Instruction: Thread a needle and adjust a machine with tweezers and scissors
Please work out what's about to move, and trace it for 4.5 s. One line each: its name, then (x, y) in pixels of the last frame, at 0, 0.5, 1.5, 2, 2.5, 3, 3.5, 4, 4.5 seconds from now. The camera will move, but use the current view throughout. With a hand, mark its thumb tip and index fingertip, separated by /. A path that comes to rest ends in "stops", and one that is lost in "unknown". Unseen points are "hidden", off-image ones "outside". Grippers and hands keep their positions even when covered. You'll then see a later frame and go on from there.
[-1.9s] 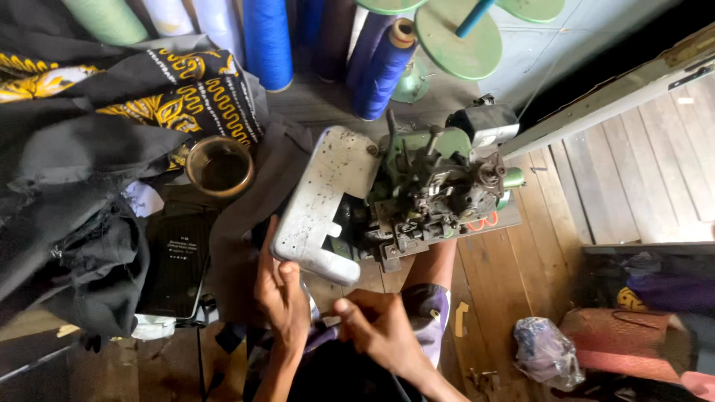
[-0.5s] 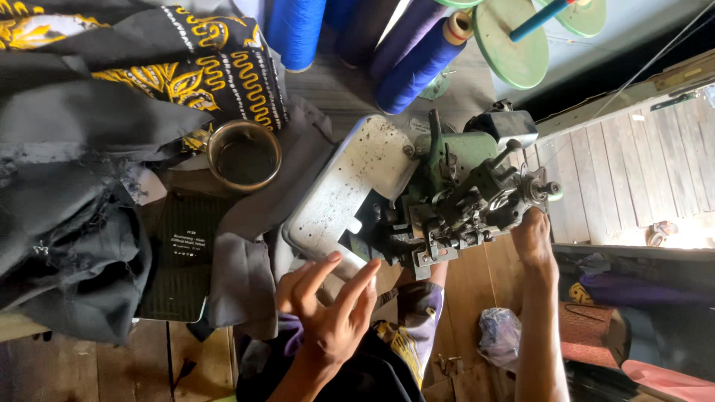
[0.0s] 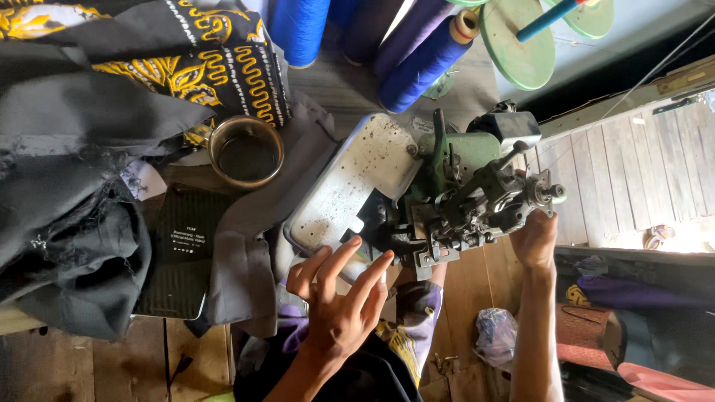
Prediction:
left hand: (376, 267)/(389, 258) (372, 263)/(380, 254) (371, 267)/(376, 257) (371, 265)/(376, 258) (373, 265)/(376, 256) (398, 254)/(382, 258) (415, 229)/(408, 237) (413, 235)/(402, 237) (411, 243)/(400, 242)
right hand: (542, 195)/(515, 175) (531, 212)/(523, 178) (513, 209)/(535, 218) (513, 210)/(514, 202) (507, 213)/(502, 201) (528, 210)/(518, 182) (571, 229)/(557, 194) (572, 255)/(557, 219) (587, 274)/(564, 231)

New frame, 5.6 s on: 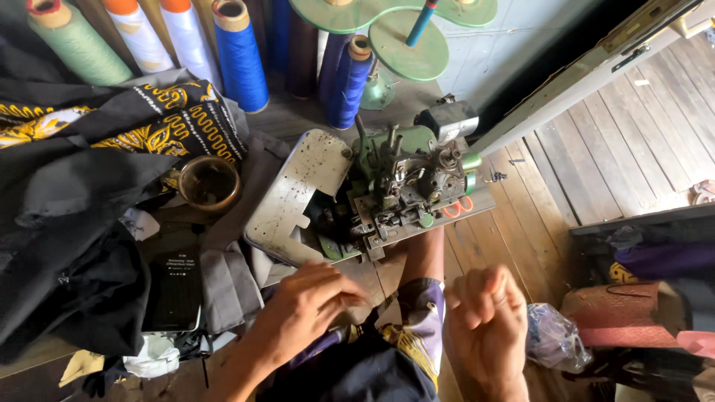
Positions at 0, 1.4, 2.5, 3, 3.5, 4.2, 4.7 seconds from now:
red-handled scissors: (454, 208) (463, 334) (516, 327) (522, 313) (520, 301) (485, 338) (517, 319)
left hand: (359, 306)/(363, 298) (409, 312)/(401, 318) (443, 292)/(435, 294) (431, 309)/(433, 291) (435, 303)/(431, 305) (464, 297)/(459, 297) (461, 303)/(453, 306)
right hand: (492, 283)/(484, 296) (466, 354)/(463, 322) (451, 316)/(475, 308) (460, 309)/(489, 312) (466, 301)/(484, 297) (488, 373)/(457, 377) (458, 312)/(457, 287)

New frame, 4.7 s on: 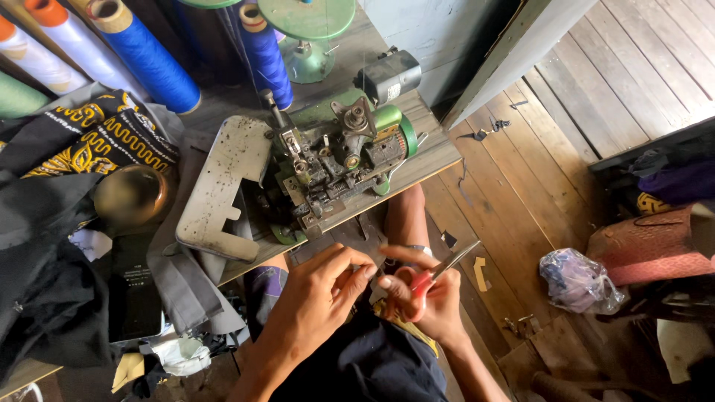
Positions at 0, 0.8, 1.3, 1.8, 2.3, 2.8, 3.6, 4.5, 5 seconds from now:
red-handled scissors: (431, 276) (451, 266) (436, 261) (456, 155) (424, 153) hidden hidden hidden hidden
left hand: (371, 269)/(369, 273) (347, 267)/(348, 272) (349, 269)/(350, 270) (357, 257)/(357, 252) (334, 261)/(336, 256) (306, 302)/(311, 301) (322, 321)/(327, 326) (282, 362)/(291, 368) unknown
right hand: (380, 278)/(382, 252) (396, 269)/(400, 243) (392, 253)/(392, 275) (445, 179)/(449, 155) (425, 149)/(426, 143) (432, 119)/(419, 127) (423, 128)/(413, 129) (416, 200)/(415, 199) (422, 170)/(424, 177)

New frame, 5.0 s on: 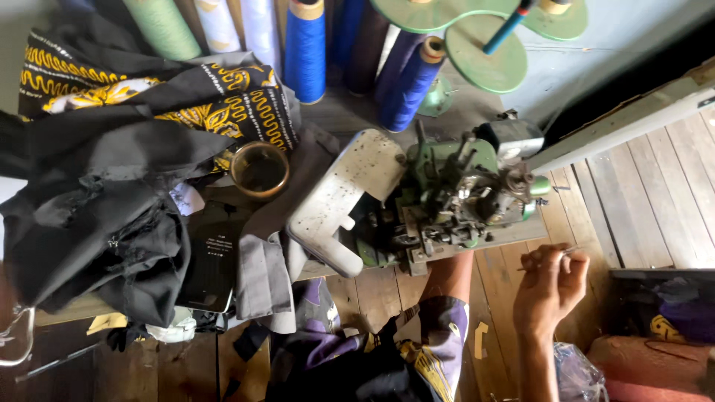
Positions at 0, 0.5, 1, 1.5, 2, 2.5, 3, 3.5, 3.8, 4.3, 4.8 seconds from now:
red-handled scissors: hidden hidden hidden hidden hidden hidden hidden hidden (541, 224) (542, 221) (542, 277)
metal tweezers: (547, 259) (531, 201) hidden hidden hidden (537, 283) (564, 223) (579, 219) (579, 222) (585, 241) (573, 282)
right hand: (548, 247)/(551, 255) (520, 202)/(531, 225) (522, 207)/(541, 230) (533, 215)/(534, 198) (574, 211)/(555, 196) (529, 272)/(550, 254) (546, 227)/(542, 214) (527, 213)/(529, 222) (532, 222)/(554, 242) (603, 253)/(603, 249) (569, 288)/(541, 270)

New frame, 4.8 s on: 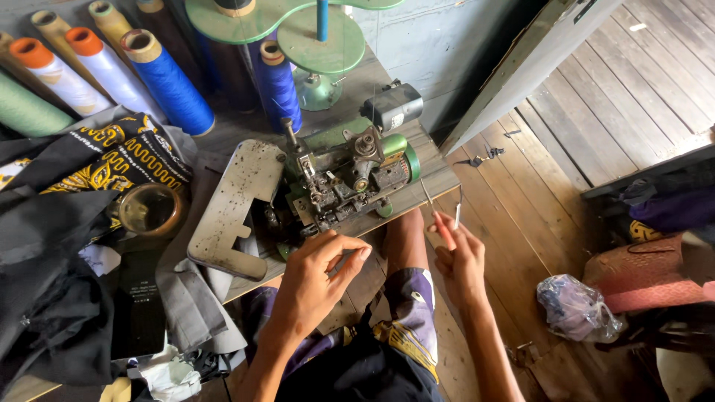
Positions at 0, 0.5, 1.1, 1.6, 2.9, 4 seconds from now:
red-handled scissors: (438, 221) (408, 291) (398, 290) (437, 189) (379, 193) (379, 193)
metal tweezers: (457, 217) (438, 249) (412, 293) (449, 188) (342, 233) (327, 227)
left hand: (366, 251)/(368, 253) (369, 253)/(371, 251) (370, 254)/(372, 252) (364, 253)/(367, 252) (261, 236)/(263, 227) (257, 235)/(256, 235)
right hand: (450, 223)/(434, 215) (396, 307)/(393, 283) (384, 299)/(387, 290) (434, 203)/(437, 206) (335, 238)/(337, 224) (318, 226)/(326, 222)

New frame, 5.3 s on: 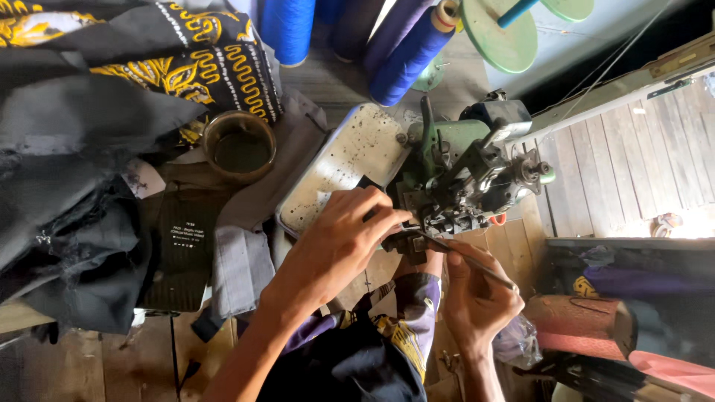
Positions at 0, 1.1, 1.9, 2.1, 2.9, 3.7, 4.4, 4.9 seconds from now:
metal tweezers: (467, 259) (445, 258) stops
left hand: (381, 232)/(408, 215) (381, 218)/(381, 216) (381, 216)/(379, 215) (381, 216)/(379, 215) (378, 215)/(377, 217) (369, 213)/(374, 218) (378, 214)/(373, 219) (376, 214)/(373, 219)
right hand: (454, 255)/(454, 246) (429, 245)/(428, 239) stops

